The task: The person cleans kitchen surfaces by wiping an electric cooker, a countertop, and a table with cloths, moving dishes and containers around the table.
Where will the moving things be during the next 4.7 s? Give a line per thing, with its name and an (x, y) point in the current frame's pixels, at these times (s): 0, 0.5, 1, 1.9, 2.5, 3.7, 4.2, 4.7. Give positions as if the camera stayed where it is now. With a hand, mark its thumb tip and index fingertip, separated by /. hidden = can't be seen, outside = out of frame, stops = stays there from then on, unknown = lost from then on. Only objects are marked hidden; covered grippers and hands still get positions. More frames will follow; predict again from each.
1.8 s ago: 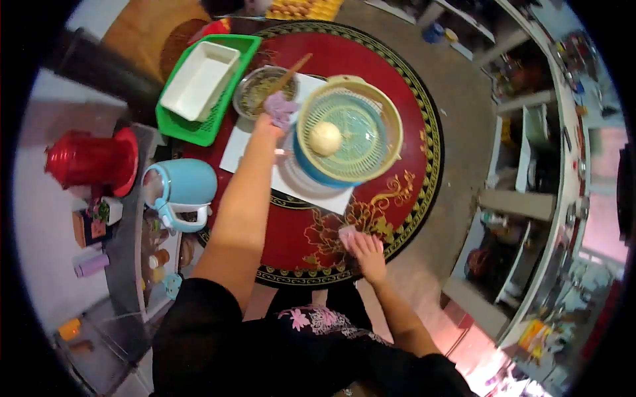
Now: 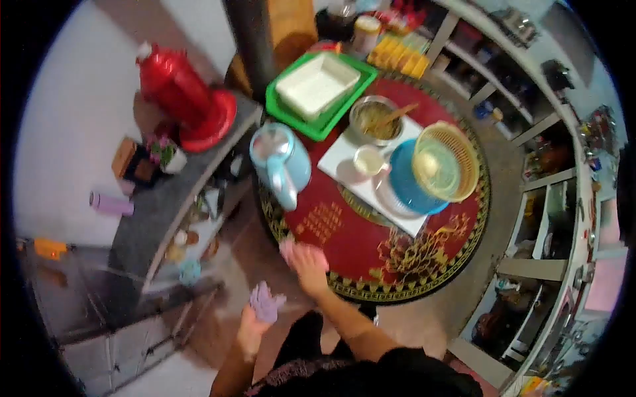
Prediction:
purple cloth: (264, 303) (336, 298) (502, 289) (556, 192) (534, 112) (428, 32) (428, 33) (424, 28)
pink cloth: (296, 252) (403, 280) (516, 283) (558, 215) (536, 129) (431, 45) (418, 35) (409, 18)
left hand: (273, 297)/(270, 286) (332, 283)/(331, 289) (504, 277)/(507, 280) (558, 185)/(557, 184) (527, 100)/(532, 102) (420, 29)/(424, 30) (421, 33)/(423, 32) (418, 28)/(418, 28)
right hand: (307, 261)/(303, 250) (406, 290)/(405, 284) (515, 282)/(516, 278) (563, 211)/(558, 208) (541, 123)/(534, 122) (425, 37)/(424, 41) (414, 31)/(413, 34) (399, 15)/(396, 17)

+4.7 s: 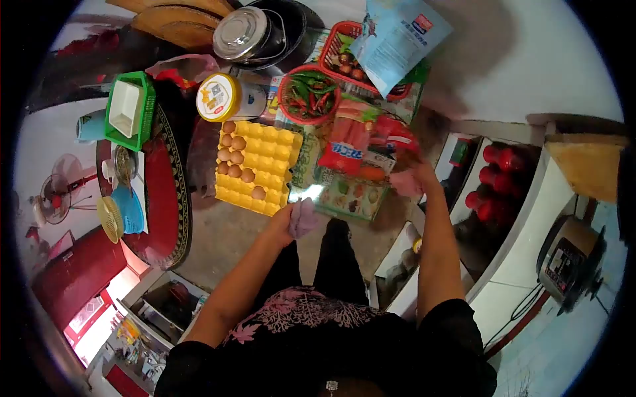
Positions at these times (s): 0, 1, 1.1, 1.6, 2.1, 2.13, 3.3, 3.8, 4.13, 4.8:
purple cloth: (303, 217) (298, 226) (294, 230) (245, 251) (247, 255) (246, 256) (203, 252) (177, 273) (171, 278) (176, 264)
pink cloth: (405, 182) (359, 195) (334, 187) (384, 190) (303, 192) (322, 193) (222, 222) (152, 197) (150, 203) (147, 157)
basket of sausage and food packets: (370, 145) (372, 127) stops
left hand: (298, 201)/(308, 202) (292, 212)/(303, 212) (286, 215)/(298, 215) (241, 237)/(246, 240) (240, 243)/(248, 244) (240, 244)/(247, 245) (192, 245)/(194, 238) (171, 269)/(173, 263) (169, 272)/(167, 277) (172, 258)/(173, 262)
right hand: (406, 155)/(403, 148) (372, 178)/(365, 178) (341, 178)/(340, 173) (376, 183)/(380, 176) (308, 202)/(312, 188) (323, 204)/(327, 191) (217, 205)/(214, 204) (154, 196)/(151, 187) (151, 212)/(148, 204) (151, 169)/(148, 161)

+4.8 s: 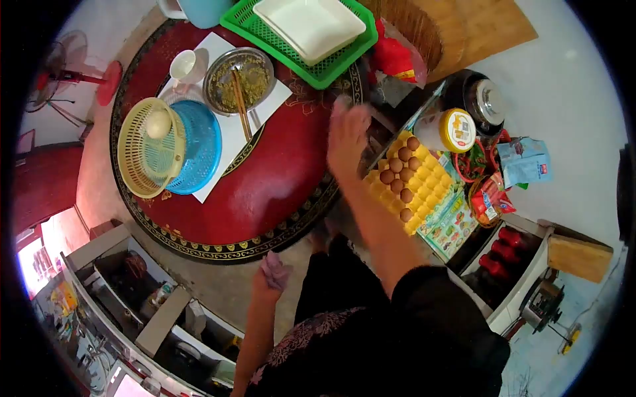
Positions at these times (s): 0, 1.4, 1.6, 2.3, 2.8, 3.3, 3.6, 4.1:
purple cloth: (275, 270) (274, 292) (298, 330) outside outside outside outside outside
pink cloth: (343, 111) (293, 309) (301, 349) outside outside outside outside outside
left hand: (265, 258)/(269, 266) (283, 284)/(286, 292) (309, 326)/(309, 330) outside outside outside outside outside
right hand: (335, 129)/(338, 116) (301, 307)/(299, 304) (308, 346)/(304, 344) outside outside stops

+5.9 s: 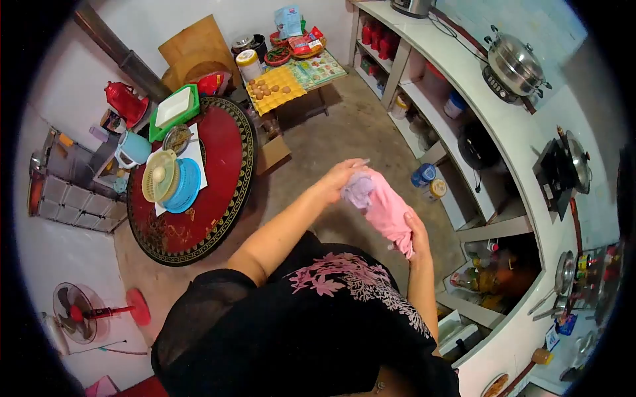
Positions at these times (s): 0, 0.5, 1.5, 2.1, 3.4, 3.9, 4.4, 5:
purple cloth: (359, 190) (370, 226) (376, 211) (378, 186) (409, 218) (376, 92) (368, 55) (384, 24)
pink cloth: (389, 210) (389, 200) (406, 197) (400, 185) (433, 189) (419, 113) (430, 75) (446, 50)
left hand: (367, 169)/(371, 167) (388, 205)/(387, 210) (390, 191)/(397, 168) (387, 168)/(392, 157) (436, 208)/(439, 196) (373, 77)/(380, 82) (366, 47)/(371, 48) (382, 20)/(384, 19)
right hand: (406, 215)/(399, 204) (395, 210)/(398, 196) (426, 206)/(416, 195) (423, 212)/(424, 205) (451, 196)/(435, 182) (434, 109)/(421, 102) (441, 72)/(434, 68) (439, 48)/(444, 47)

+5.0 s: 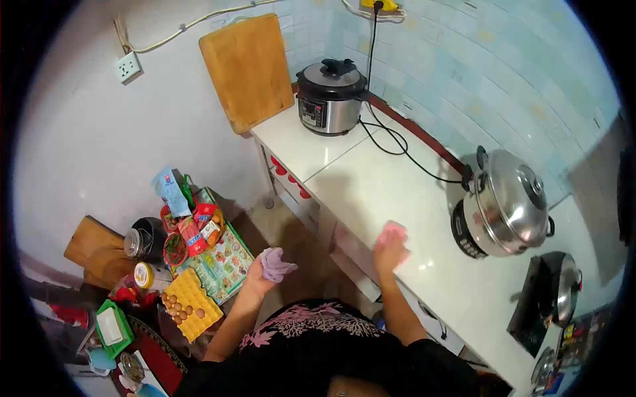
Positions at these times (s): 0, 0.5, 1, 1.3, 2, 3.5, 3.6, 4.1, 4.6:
purple cloth: (275, 265) (276, 243) (221, 282) (211, 357) (170, 359) (173, 365) (176, 370) outside outside
pink cloth: (394, 240) (389, 166) (327, 189) (188, 342) (161, 353) (165, 368) (168, 373) outside outside
steel pail with lid: (137, 242) (137, 242) (137, 242) (137, 242) (137, 242) (113, 247) (104, 247) (103, 371) hidden
left hand: (272, 251)/(273, 254) (266, 234)/(275, 230) (209, 271)/(215, 268) (189, 341)/(197, 336) (156, 354)/(162, 348) (161, 366)/(163, 358) (165, 373)/(167, 366) outside outside
right hand: (382, 240)/(390, 231) (390, 167)/(388, 158) (324, 189)/(326, 182) (197, 323)/(197, 318) (149, 234)/(151, 233) (99, 230)/(101, 231) (86, 230)/(89, 232) unknown

